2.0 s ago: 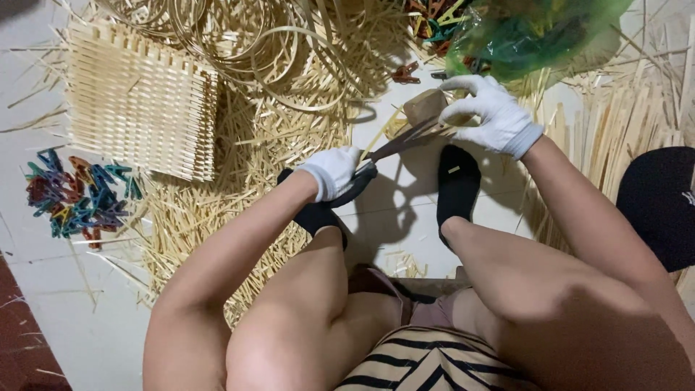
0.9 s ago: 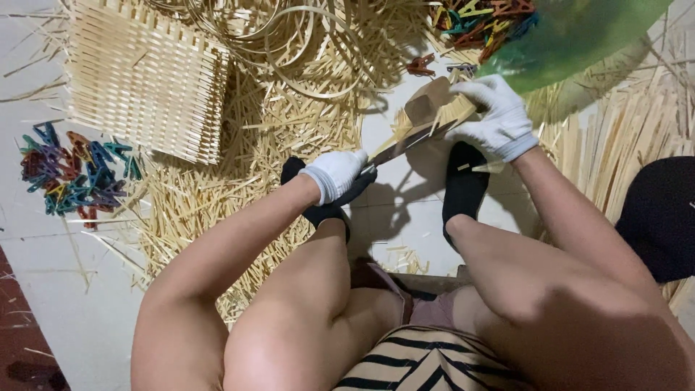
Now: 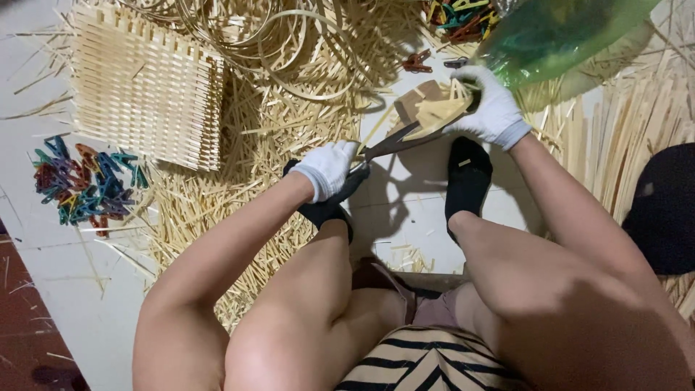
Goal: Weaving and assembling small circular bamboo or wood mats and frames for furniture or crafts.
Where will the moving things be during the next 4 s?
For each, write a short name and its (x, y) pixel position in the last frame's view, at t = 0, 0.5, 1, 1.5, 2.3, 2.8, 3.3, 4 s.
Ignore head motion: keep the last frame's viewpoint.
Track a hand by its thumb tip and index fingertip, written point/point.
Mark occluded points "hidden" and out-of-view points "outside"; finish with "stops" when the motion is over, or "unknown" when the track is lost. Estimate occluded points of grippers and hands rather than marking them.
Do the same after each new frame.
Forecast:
black-handled scissors: (365, 156) (370, 161) (376, 158) (375, 162) (370, 160) (372, 164) (381, 157) (375, 162)
left hand: (367, 170)/(352, 154) (372, 171)/(358, 161) (378, 168)/(365, 158) (375, 171)/(362, 163) (369, 169)/(358, 162) (374, 171)/(360, 165) (385, 167)/(372, 155) (374, 168)/(366, 151)
right hand: (441, 132)/(453, 76) (444, 135)/(456, 77) (442, 131)/(447, 85) (445, 129)/(454, 96) (445, 124)/(476, 54) (445, 127)/(461, 73) (445, 126)/(467, 81) (450, 132)/(482, 72)

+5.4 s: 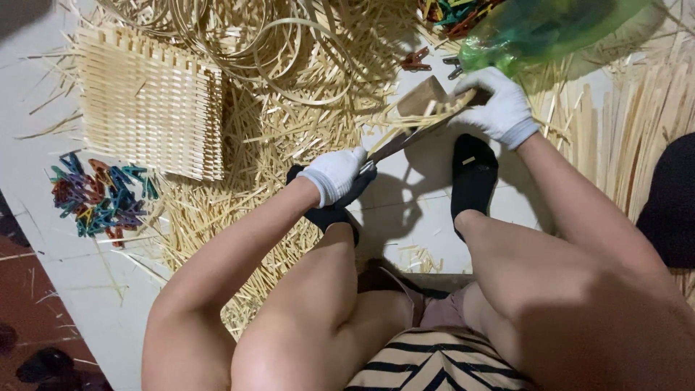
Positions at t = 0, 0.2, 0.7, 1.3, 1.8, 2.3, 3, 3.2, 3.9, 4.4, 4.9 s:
black-handled scissors: (370, 162) (382, 158) (384, 160) (379, 168) (379, 163) (317, 171) (358, 143) (384, 118) stops
round wooden mold with block handle: (424, 103) (425, 103) (429, 103) (429, 102) (431, 98) (447, 100) (441, 110) (440, 122) (426, 146) (426, 147) (430, 127)
round woven bamboo tray: (442, 114) (440, 115) (443, 117) (444, 117) (448, 112) (453, 119) (414, 94) (440, 92) (425, 117) (425, 116) (420, 109)
left hand: (373, 172)/(358, 163) (383, 167)/(368, 159) (376, 172)/(363, 165) (374, 177)/(361, 172) (370, 173)/(356, 170) (306, 185)/(291, 179) (340, 115)/(342, 104) (415, 99)/(419, 86) (407, 115)/(411, 124) (404, 114)/(408, 123) (437, 167)/(454, 126)
right hand: (450, 127)/(458, 92) (444, 123)/(454, 93) (448, 129)/(456, 97) (448, 125)/(457, 94) (443, 124)/(458, 94) (466, 119)/(477, 81) (462, 111)/(461, 80) (455, 122)/(451, 96) (447, 111)/(440, 119) (449, 111)/(443, 120) (452, 107)/(442, 107)

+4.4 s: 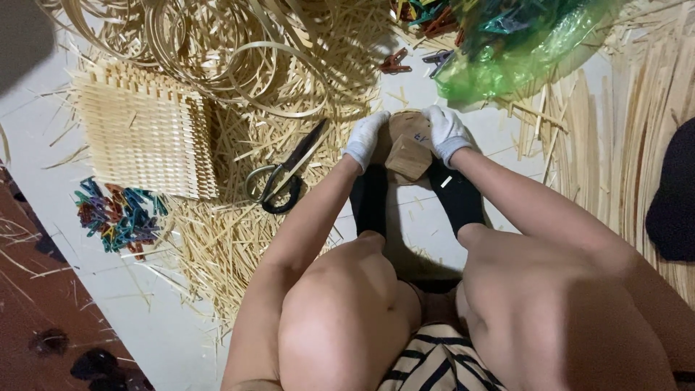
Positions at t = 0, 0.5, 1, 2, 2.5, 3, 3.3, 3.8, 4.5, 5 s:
round wooden mold with block handle: (409, 147) (399, 132) (399, 143) (286, 184) stops
round woven bamboo tray: (407, 114) (399, 109) (399, 119) (398, 154) (401, 152) (397, 156) (397, 157) (398, 156) (402, 161) (404, 148)
left hand: (385, 114)/(391, 122) (412, 172)/(425, 130) (407, 169)/(424, 163) (364, 138)/(362, 129) (372, 129)/(368, 127) (371, 132)/(369, 126) (374, 131)/(371, 128) (374, 131)/(371, 128) (370, 130)/(370, 129) (370, 126)/(370, 124)
right hand: (428, 109)/(427, 117) (431, 104)/(423, 103) (416, 113)/(417, 112) (396, 119)/(400, 112) (425, 128)/(429, 121) (417, 139)/(429, 136) (396, 123)/(399, 120) (411, 134)/(421, 132) (417, 132)/(422, 128) (417, 131)/(442, 132)

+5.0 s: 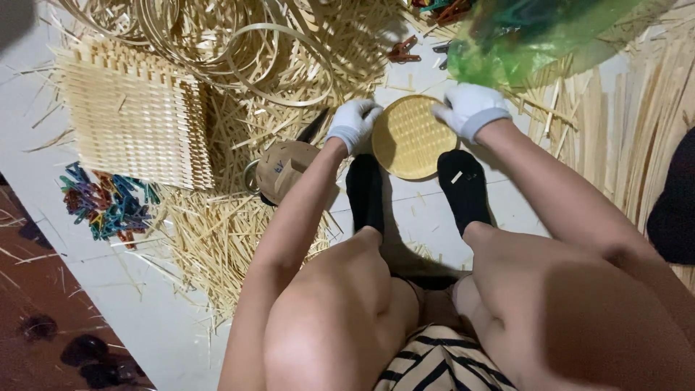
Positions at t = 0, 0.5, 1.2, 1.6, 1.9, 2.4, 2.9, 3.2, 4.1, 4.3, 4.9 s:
long thin bamboo strip: hidden hidden hidden hidden hidden hidden hidden (604, 160) (453, 79) (480, 81) (468, 88)
left hand: (380, 113)/(380, 111) (380, 103)/(379, 102) (384, 114)/(387, 107) (385, 117)/(391, 111) (385, 117)/(390, 108) (378, 116)/(384, 101) (376, 113)/(378, 98) (377, 115)/(378, 100) (378, 131)/(377, 119) (379, 133)/(377, 122) (389, 131)/(387, 114)
right hand: (430, 119)/(455, 121) (427, 99)/(434, 100) (428, 117)/(429, 111) (410, 109)/(405, 106) (412, 105)/(409, 104) (513, 110)/(513, 95) (611, 158)/(622, 155) (618, 152)/(631, 150) (451, 115)/(444, 105) (437, 107)/(431, 105) (428, 108)/(423, 103)

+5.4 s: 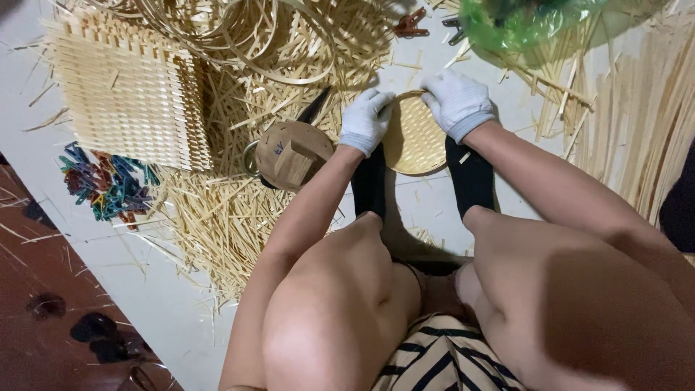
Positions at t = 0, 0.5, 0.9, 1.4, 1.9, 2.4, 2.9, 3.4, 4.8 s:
round woven bamboo tray: (416, 133) (414, 133) (416, 133) (414, 134) (430, 106) (441, 109) (427, 127) (419, 127) (417, 127)
purple clothespin: (454, 29) (454, 29) (449, 36) (422, 89) (392, 80) (395, 125) hidden hidden (430, 174)
long thin bamboo strip: (421, 91) (412, 92) (470, 126) (502, 143) (522, 71) (467, 63) (431, 83) (418, 86) (418, 87)
left hand: (391, 106)/(393, 96) (394, 103)/(393, 98) (395, 101)/(391, 98) (398, 100)/(393, 99) (387, 103)/(382, 99) (408, 99)/(396, 97) (389, 133)/(380, 124) (395, 100)/(390, 98) (383, 111)/(399, 85)
right hand: (423, 97)/(424, 89) (421, 98)/(423, 90) (443, 53)/(442, 18) (423, 91)/(423, 79) (453, 68)/(446, 61) (454, 73)/(463, 68) (436, 93)/(435, 81) (432, 92)/(433, 83) (434, 98)/(436, 87)

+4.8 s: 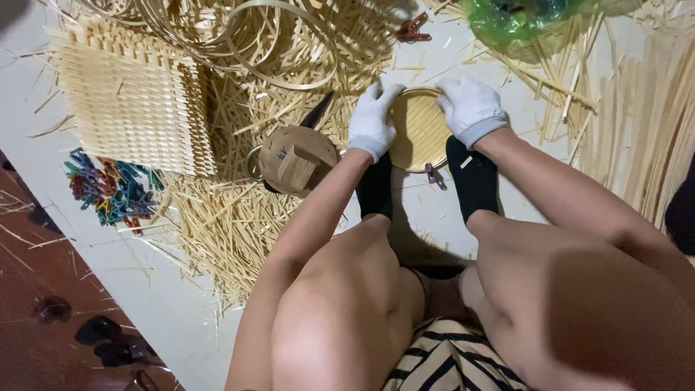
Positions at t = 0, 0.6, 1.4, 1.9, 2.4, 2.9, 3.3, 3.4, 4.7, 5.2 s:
purple clothespin: (434, 176) hidden hidden hidden hidden hidden (456, 106) (451, 100) (422, 93) (423, 92)
long thin bamboo strip: (421, 89) (432, 164) (421, 91) (415, 93) (419, 95) (418, 93) (426, 96) (426, 94) hidden hidden
left hand: (386, 113)/(402, 87) (400, 88)/(418, 65) (402, 113)/(401, 93) (390, 114)/(390, 106) (385, 122)/(409, 91) (398, 104)/(400, 96) (400, 104)/(402, 95) (402, 104)/(403, 95) (408, 99)/(404, 95) (408, 100)/(404, 95)
right hand: (437, 99)/(440, 88) (431, 87)/(439, 78) (437, 98)/(436, 89) (431, 92)/(437, 90) (430, 97)/(434, 95) (430, 95)/(440, 94) (444, 118)/(464, 94) (446, 109)/(456, 93) (450, 121)/(451, 90) (439, 99)/(438, 97)

